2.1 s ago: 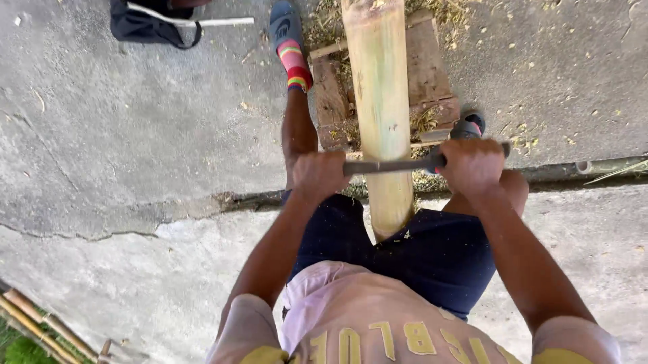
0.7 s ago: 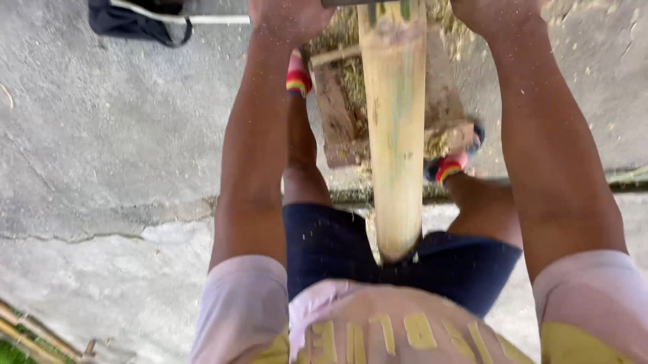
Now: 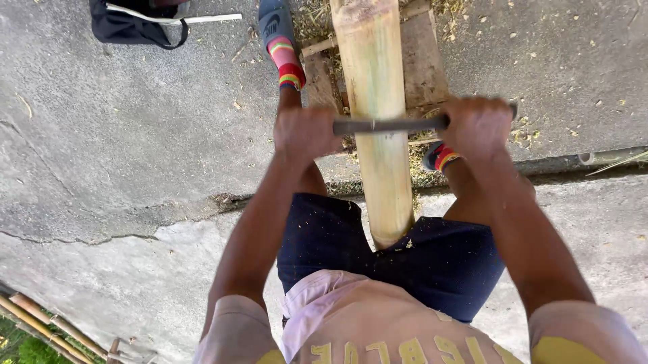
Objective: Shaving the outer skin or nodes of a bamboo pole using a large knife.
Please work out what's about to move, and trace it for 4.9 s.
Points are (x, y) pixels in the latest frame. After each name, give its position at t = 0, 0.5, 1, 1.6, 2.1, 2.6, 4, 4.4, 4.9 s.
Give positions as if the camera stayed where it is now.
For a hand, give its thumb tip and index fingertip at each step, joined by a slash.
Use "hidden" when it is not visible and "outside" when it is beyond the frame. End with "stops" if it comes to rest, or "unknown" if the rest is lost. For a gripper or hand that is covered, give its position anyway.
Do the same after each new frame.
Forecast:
large dark-bladed knife: (395, 125) outside (380, 70) (376, 77) (374, 67) outside (386, 92) (398, 201) (393, 24)
left hand: (336, 130)/(325, 124) (311, 16)/(293, 10) (322, 84)/(306, 76) (317, 81)/(302, 72) (310, 74)/(298, 66) (309, 25)/(294, 17) (329, 111)/(320, 102) (349, 213)/(339, 206) unknown
right hand: (441, 102)/(451, 119) outside (428, 41)/(439, 60) (429, 43)/(431, 60) (426, 29)/(433, 47) outside (454, 87)/(459, 92) (439, 193)/(447, 202) (470, 28)/(480, 24)

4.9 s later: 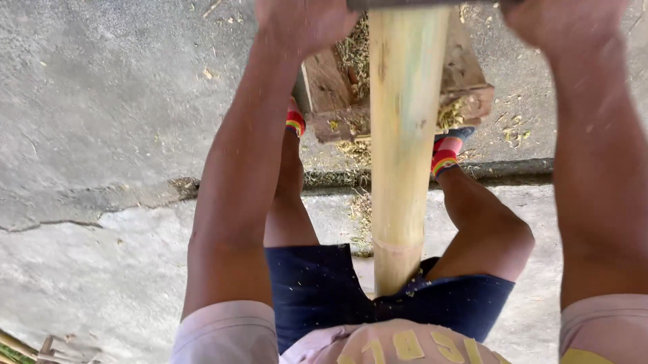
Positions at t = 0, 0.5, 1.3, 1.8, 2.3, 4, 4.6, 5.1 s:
large dark-bladed knife: (425, 2) (413, 44) (407, 107) (410, 86) (413, 66) (397, 98) (398, 129) (396, 94)

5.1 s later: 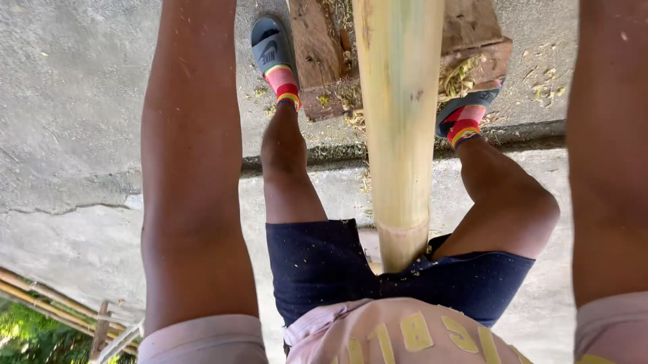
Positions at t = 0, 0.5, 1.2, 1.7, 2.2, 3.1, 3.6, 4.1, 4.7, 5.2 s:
large dark-bladed knife: (407, 81) (403, 36) (417, 25) (407, 72) (398, 110) hidden hidden (396, 78) (396, 109) (395, 98)

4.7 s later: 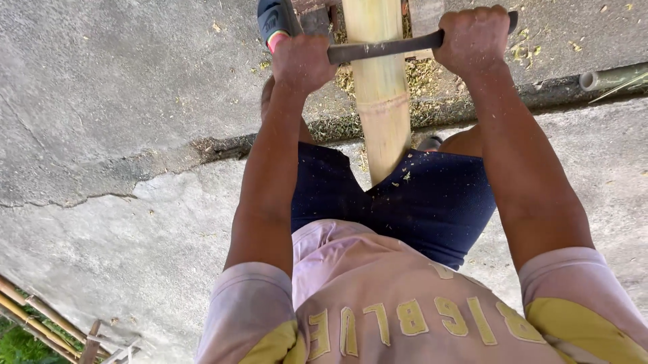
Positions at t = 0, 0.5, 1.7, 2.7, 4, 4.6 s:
large dark-bladed knife: (389, 48) (388, 37) (391, 121) (382, 76) (385, 83) (389, 77)
left hand: (333, 64)/(324, 56) (326, 43)/(319, 31) (340, 124)/(334, 114) (329, 88)/(320, 78) (361, 95)/(332, 93) (368, 90)/(336, 82)
right hand: (442, 34)/(459, 48) (445, 21)/(456, 31) (437, 102)/(446, 115) (431, 65)/(440, 72) (404, 91)/(428, 95) (410, 89)/(430, 94)

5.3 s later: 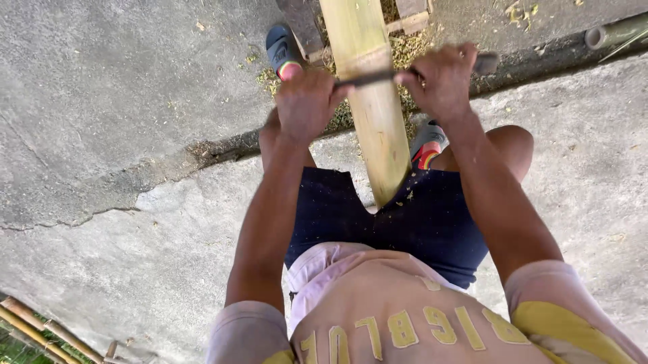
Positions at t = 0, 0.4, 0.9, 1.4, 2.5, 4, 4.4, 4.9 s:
large dark-bladed knife: (377, 77) (384, 58) (399, 143) outside (369, 12) (363, 2) (364, 5) (375, 44)
left hand: (354, 87)/(326, 88) (361, 74)/(329, 76) (376, 152)/(349, 157) outside (360, 5)/outside outside (351, 17)/(325, 14) (352, 54)/(321, 59)
right hand: (397, 71)/(420, 80) (400, 64)/(423, 66) (410, 135)/(433, 136) (391, 5)/(404, 14) (389, 27)/(397, 47) (391, 13)/(400, 28) (390, 22)/(395, 33) (401, 39)/(421, 53)

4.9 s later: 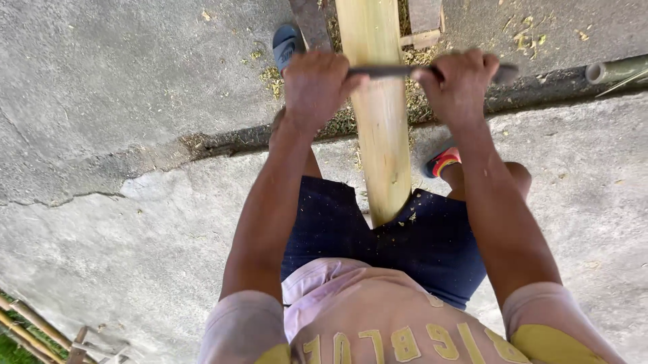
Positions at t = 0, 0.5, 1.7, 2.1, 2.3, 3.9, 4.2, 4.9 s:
large dark-bladed knife: (391, 71) (385, 51) (398, 81) (408, 159) (406, 193) (405, 117) (392, 89) (388, 159)
right hand: (417, 68)/(435, 84) (414, 45)/(430, 61) (422, 85)/(441, 82) (421, 159)/(443, 158) (424, 193)/(446, 192) (427, 117)/(450, 116) (415, 89)/(431, 77) unknown

